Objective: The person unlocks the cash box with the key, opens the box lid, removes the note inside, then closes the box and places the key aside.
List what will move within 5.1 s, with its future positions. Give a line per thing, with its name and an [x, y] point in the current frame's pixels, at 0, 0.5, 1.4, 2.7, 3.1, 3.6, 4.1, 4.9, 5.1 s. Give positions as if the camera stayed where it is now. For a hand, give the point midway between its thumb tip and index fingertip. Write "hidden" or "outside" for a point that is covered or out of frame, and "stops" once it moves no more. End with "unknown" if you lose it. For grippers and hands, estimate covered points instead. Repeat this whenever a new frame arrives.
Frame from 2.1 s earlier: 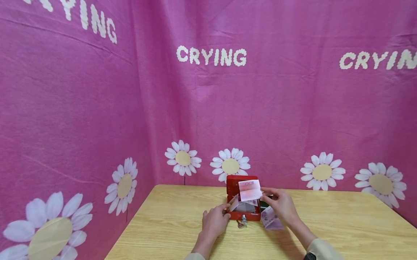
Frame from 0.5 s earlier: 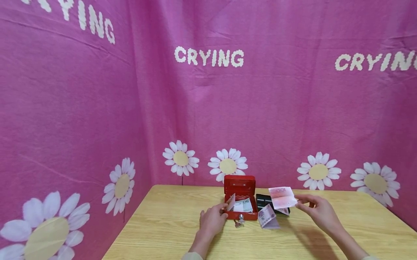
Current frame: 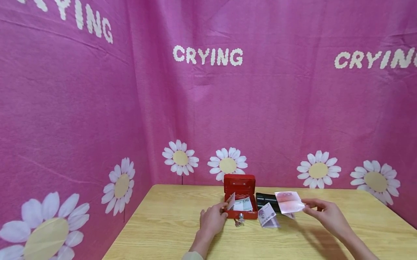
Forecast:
pink 100-yuan banknote: [289, 202] [291, 212] [292, 223] [296, 222] stops
right hand: [299, 200] [303, 211] [303, 219] [279, 203] [265, 203] [251, 203] [241, 203] [235, 200] [235, 201]

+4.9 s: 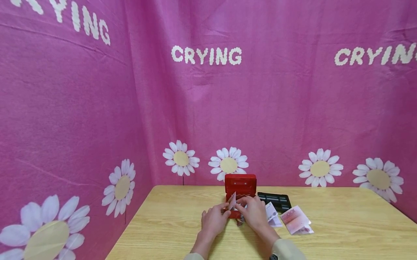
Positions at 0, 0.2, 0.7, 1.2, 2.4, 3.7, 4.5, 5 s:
brown 20-yuan banknote: [232, 201] [232, 201] [232, 201] [235, 199] [254, 201] [269, 214] [275, 226] [275, 231]
right hand: [237, 200] [236, 201] [236, 200] [240, 198] [261, 202] [279, 217] [284, 225] [282, 228]

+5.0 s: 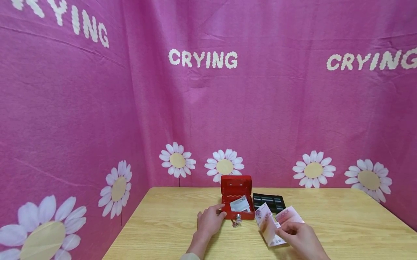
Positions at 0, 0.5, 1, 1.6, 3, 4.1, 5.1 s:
right hand: [276, 227] [277, 231] [281, 232] [275, 216] [251, 200] [251, 203] [248, 204]

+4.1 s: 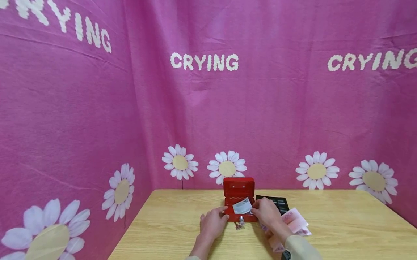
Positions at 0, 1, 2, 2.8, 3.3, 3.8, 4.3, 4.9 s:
green 50-yuan banknote: [243, 207] [242, 206] [241, 201] [252, 196] [260, 195] [270, 199] [279, 206] [292, 214]
right hand: [253, 205] [251, 206] [250, 201] [261, 198] [271, 199] [281, 203] [292, 209] [304, 214]

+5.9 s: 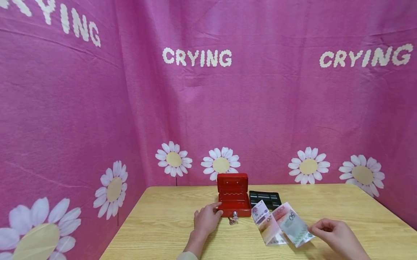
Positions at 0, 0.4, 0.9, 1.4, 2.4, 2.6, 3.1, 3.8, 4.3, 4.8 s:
green 50-yuan banknote: [296, 229] [301, 236] [301, 238] [294, 237] stops
right hand: [307, 224] [308, 228] [309, 233] [310, 232] [291, 207] [286, 202] [279, 196] [277, 195] stops

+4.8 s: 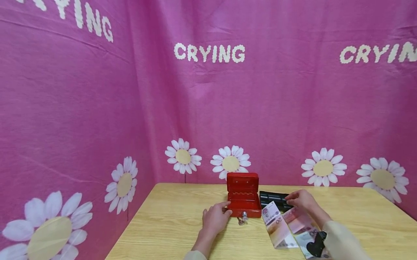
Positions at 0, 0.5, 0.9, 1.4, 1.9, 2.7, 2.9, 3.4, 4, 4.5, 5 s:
black plastic coin tray: [276, 200] [275, 200] [276, 200] [276, 198] [276, 195] [278, 193] [278, 194] [274, 196] [261, 196] [252, 197] [247, 197]
right hand: [286, 197] [287, 197] [287, 198] [287, 196] [287, 191] [288, 189] [288, 190] [285, 192] [272, 192] [264, 192] [258, 192]

